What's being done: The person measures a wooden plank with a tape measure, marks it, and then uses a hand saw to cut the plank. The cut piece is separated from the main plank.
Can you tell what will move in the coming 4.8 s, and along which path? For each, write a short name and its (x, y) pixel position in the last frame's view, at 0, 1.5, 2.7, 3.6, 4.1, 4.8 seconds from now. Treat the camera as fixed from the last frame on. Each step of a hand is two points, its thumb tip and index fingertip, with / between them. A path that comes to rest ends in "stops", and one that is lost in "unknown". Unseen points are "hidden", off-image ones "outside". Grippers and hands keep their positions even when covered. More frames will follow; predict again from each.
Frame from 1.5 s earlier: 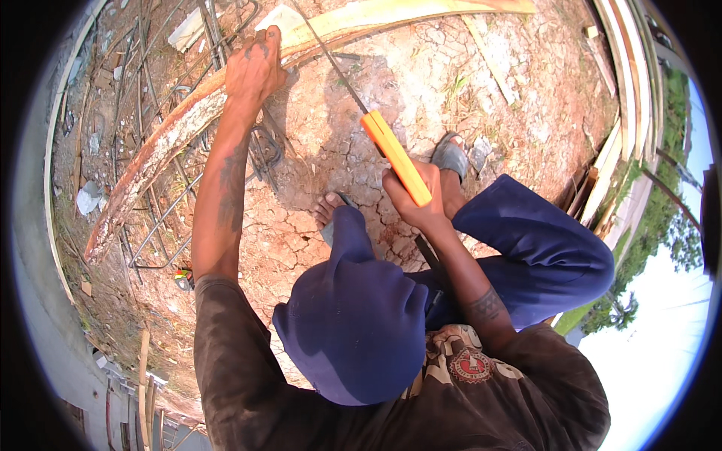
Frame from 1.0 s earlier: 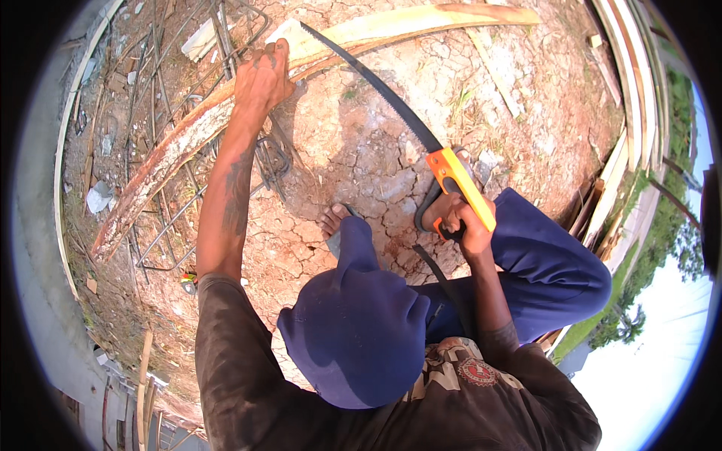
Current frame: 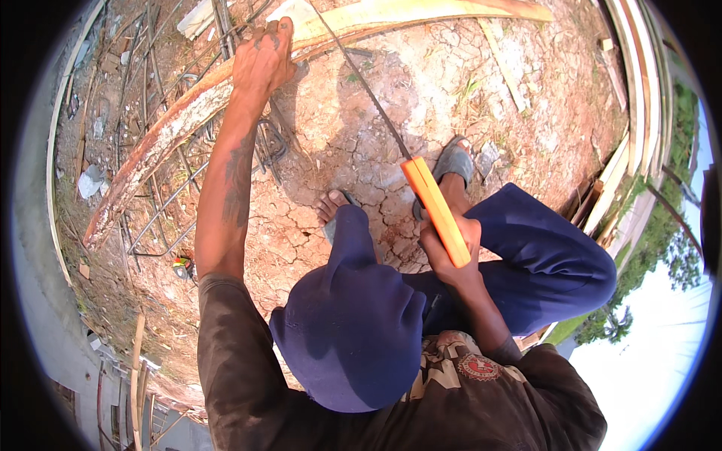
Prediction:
hand saw with orange handle: (414, 168) (408, 136) (383, 92) (398, 148) (384, 113) (391, 151)
left hand: (289, 53)/(283, 22) (294, 56)/(287, 29) (310, 65)/(301, 22) (304, 67)/(292, 29) stops
right hand: (418, 210)/(413, 201) (422, 202)/(426, 207) (400, 150)/(405, 155) (409, 202)/(412, 206) (394, 166)/(395, 172) (400, 200)/(403, 202)

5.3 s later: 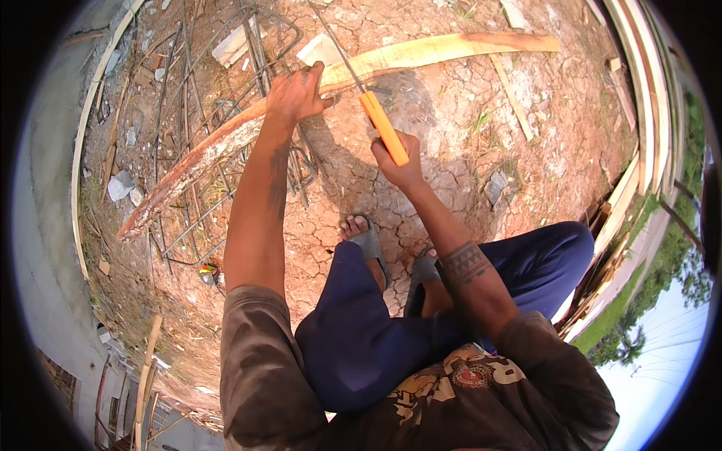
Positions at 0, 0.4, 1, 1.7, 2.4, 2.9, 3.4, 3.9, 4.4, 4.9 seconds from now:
hand saw with orange handle: (369, 100) (376, 114) (396, 167) (383, 127) (400, 181) (382, 135) (378, 122) (375, 119) (381, 129) (386, 139)
long wooden plank with bark edge: (332, 79) (330, 79) (319, 85) (324, 75) (317, 80) (323, 78) (324, 74) (322, 76) stops
left hand: (328, 102)/(316, 65) (329, 105)/(314, 69) (319, 109)/(304, 73) (322, 99)/(308, 63) (316, 106)/(299, 68) (320, 102)/(304, 70) (322, 101)/(306, 63) (321, 101)/(305, 67) stops
right hand: (377, 146)/(380, 149) (383, 160)/(387, 166) (404, 215)/(409, 221) (391, 179)/(395, 184) (408, 231)/(406, 228) (389, 183)/(393, 189) (387, 176)/(391, 183) (387, 177)/(394, 186) (391, 181)/(396, 186) (397, 192)/(401, 195)

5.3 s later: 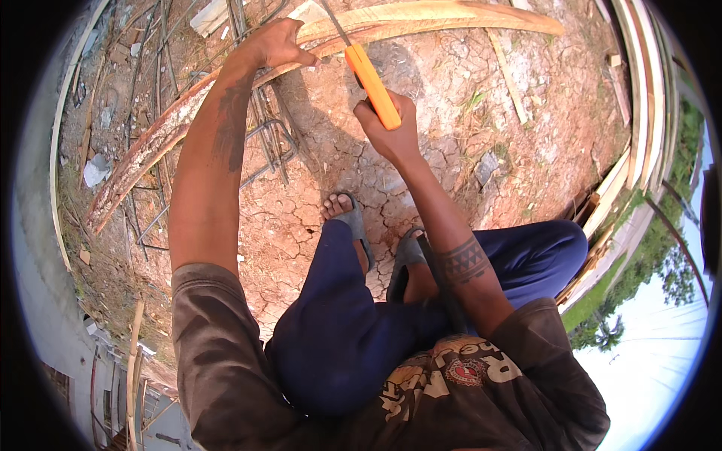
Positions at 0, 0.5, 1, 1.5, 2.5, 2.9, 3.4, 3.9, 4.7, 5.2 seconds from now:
hand saw with orange handle: (355, 54) (361, 63) (365, 70) (372, 89) (370, 95) (376, 125) (377, 126) (417, 189) (416, 154) (389, 112)
long wooden plank with bark edge: (312, 36) (316, 38) (313, 40) (306, 39) (340, 36) (322, 38) (310, 51) (308, 45) (314, 44) (320, 42)
left hand: (312, 61)/(296, 22) (312, 61)/(296, 22) (310, 66)/(294, 25) (304, 62)/(291, 25) (313, 71)/(299, 42) (306, 65)/(288, 38) (299, 78)/(290, 34) (299, 75)/(291, 33) (310, 62)/(290, 23) (306, 66)/(297, 33)
right hand: (365, 111)/(372, 122) (371, 121)/(377, 128) (374, 124)/(377, 132) (379, 147)/(384, 155) (379, 156)/(384, 156) (382, 180)/(386, 179) (385, 180)/(390, 184) (419, 241)/(421, 241) (425, 217)/(433, 226) (407, 177)/(410, 182)

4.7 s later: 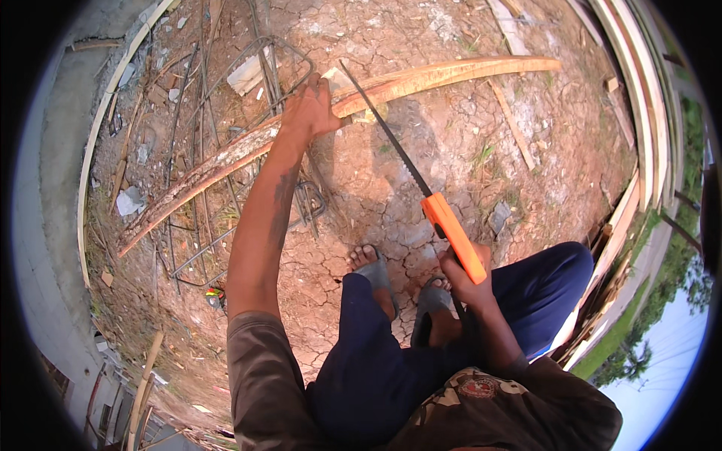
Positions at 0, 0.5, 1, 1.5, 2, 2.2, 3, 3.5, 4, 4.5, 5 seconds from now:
hand saw with orange handle: (434, 204) (411, 168) (410, 169) (413, 190) (403, 154) (414, 196) (402, 163) (403, 139) (433, 231) (407, 178) (392, 136)
left hand: (341, 121)/(323, 84) (338, 124)/(329, 94) (333, 120)/(329, 94) (333, 121)/(327, 95) (334, 120)/(329, 92) (329, 121)/(324, 89) (331, 119)/(327, 88) (338, 116)/(332, 85) (324, 116)/(323, 101) (339, 126)/(329, 100) (348, 127)/(333, 96)
right hand: (443, 259)/(450, 266) (427, 224)/(430, 229) (422, 225)/(421, 222) (418, 233)/(421, 237) (412, 208)/(413, 211) (422, 244)/(417, 238) (412, 214)/(417, 221) (414, 198)/(415, 200) (440, 279)/(435, 268) (420, 235)/(421, 239) (405, 194)/(408, 197)

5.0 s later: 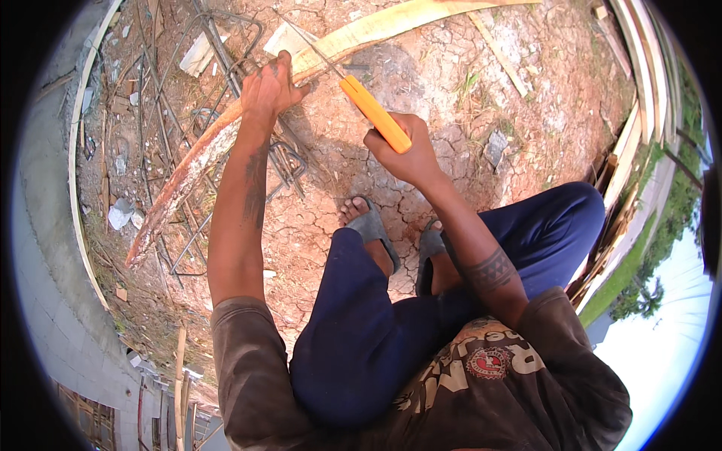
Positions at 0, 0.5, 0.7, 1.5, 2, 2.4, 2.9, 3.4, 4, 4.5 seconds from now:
hand saw with orange handle: (350, 85) (413, 170) (357, 92) (375, 118) (380, 117) (368, 122) (388, 158) (402, 173) (370, 123) (404, 184)
left hand: (306, 85)/(282, 58) (298, 92)/(271, 60) (310, 86)/(285, 55) (306, 87)/(278, 56) (314, 88)/(284, 50) (306, 91)/(273, 51) (293, 90)/(273, 50) stops
right hand: (376, 144)/(381, 147) (419, 209)/(423, 212) (385, 152)/(387, 157) (400, 172)/(410, 175) (397, 164)/(402, 167) (385, 164)/(388, 167) (405, 202)/(405, 199) (414, 208)/(412, 207) (388, 172)/(389, 174) (414, 216)/(415, 214)

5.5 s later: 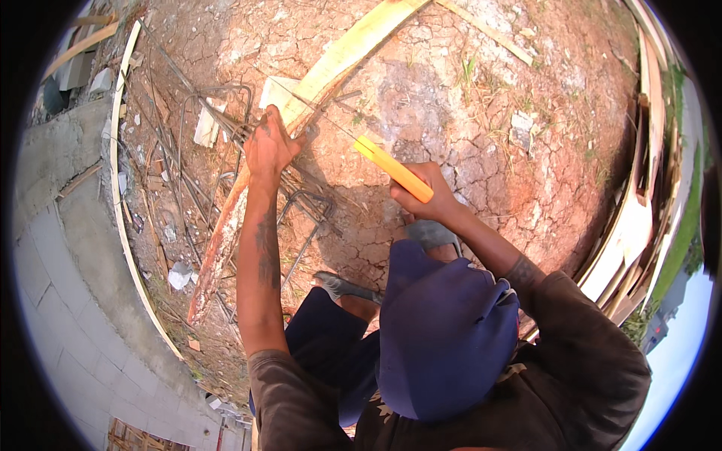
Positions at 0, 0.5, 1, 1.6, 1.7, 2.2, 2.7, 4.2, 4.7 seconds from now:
hand saw with orange handle: (363, 145) (415, 197) (407, 183) (370, 144) (424, 180) (413, 172) (350, 124) (429, 174) (359, 127)
long wooden plank with bark edge: (291, 116) (292, 123) (290, 118) (297, 114) (296, 116) (296, 121) (303, 110) (299, 116) (305, 108)
right hand: (400, 195)/(401, 193) (430, 232)/(431, 228) (432, 225)/(435, 223) (408, 195)/(412, 197) (457, 231)/(449, 225) (448, 226)/(440, 221) (385, 168)/(397, 174) (450, 217)/(457, 222) (392, 170)/(401, 174)

